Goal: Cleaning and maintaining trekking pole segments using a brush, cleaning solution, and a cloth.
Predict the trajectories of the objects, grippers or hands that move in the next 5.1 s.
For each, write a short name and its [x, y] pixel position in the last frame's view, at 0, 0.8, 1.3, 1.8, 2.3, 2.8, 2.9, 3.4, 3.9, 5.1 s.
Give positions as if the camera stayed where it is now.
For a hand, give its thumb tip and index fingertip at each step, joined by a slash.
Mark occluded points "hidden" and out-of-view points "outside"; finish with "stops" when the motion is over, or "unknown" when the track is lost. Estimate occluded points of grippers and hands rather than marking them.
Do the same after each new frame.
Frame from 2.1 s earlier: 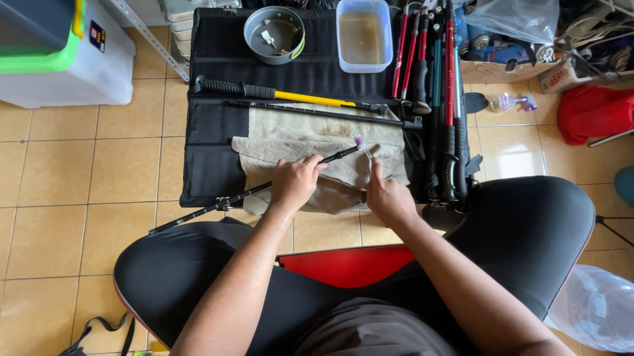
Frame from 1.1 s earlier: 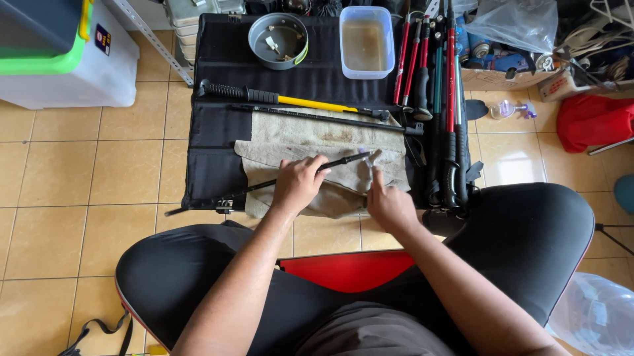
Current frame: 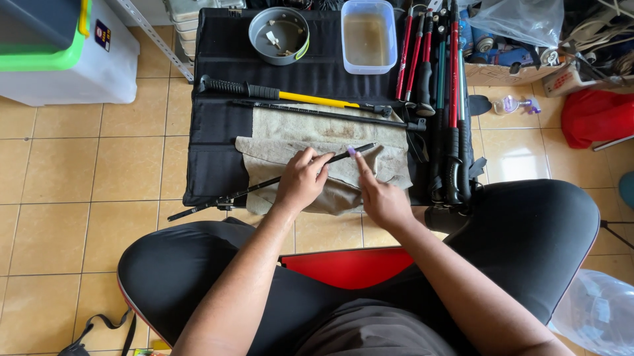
purple-headed toothbrush: [359, 163] [350, 172] [347, 173] [357, 167] [355, 166] [373, 157] [359, 164] [369, 160] [376, 159] [375, 157]
right hand: [363, 183]/[357, 155] [358, 193]/[345, 164] [354, 197]/[342, 167] [361, 189]/[353, 157] [361, 188]/[352, 157] [374, 177]/[372, 146] [363, 183]/[357, 154] [371, 177]/[366, 147] [379, 174]/[377, 145] [377, 175]/[373, 144]

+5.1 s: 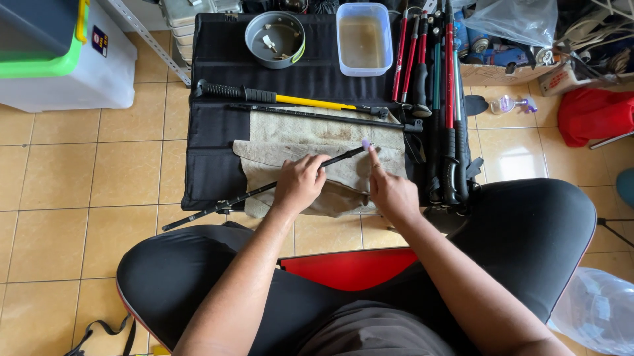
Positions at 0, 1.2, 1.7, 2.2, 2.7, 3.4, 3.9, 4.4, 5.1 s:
purple-headed toothbrush: [371, 158] [366, 160] [380, 152] [354, 165] [365, 161] [357, 165] [378, 154] [371, 158] [379, 153]
right hand: [374, 176]/[369, 145] [366, 178]/[360, 147] [379, 168]/[376, 137] [361, 186]/[351, 158] [368, 178]/[357, 156] [361, 184]/[353, 156] [378, 171]/[374, 144] [373, 174]/[367, 147] [381, 170]/[376, 143]

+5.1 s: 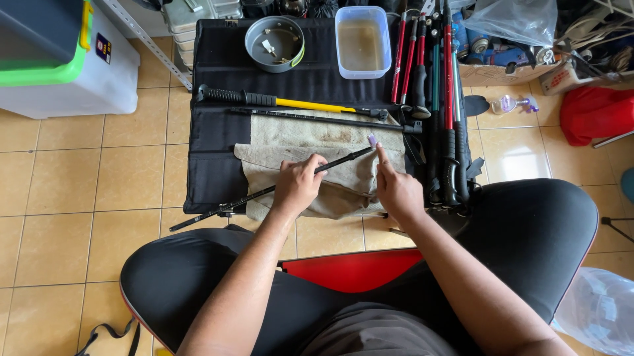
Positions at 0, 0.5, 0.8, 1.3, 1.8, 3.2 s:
purple-headed toothbrush: [378, 155] [380, 155] [354, 170] [365, 165] [377, 157] [362, 165]
right hand: [380, 172]/[376, 145] [383, 171]/[379, 144] [360, 189]/[349, 163] [369, 178]/[361, 152] [379, 173]/[375, 145] [369, 181]/[362, 154]

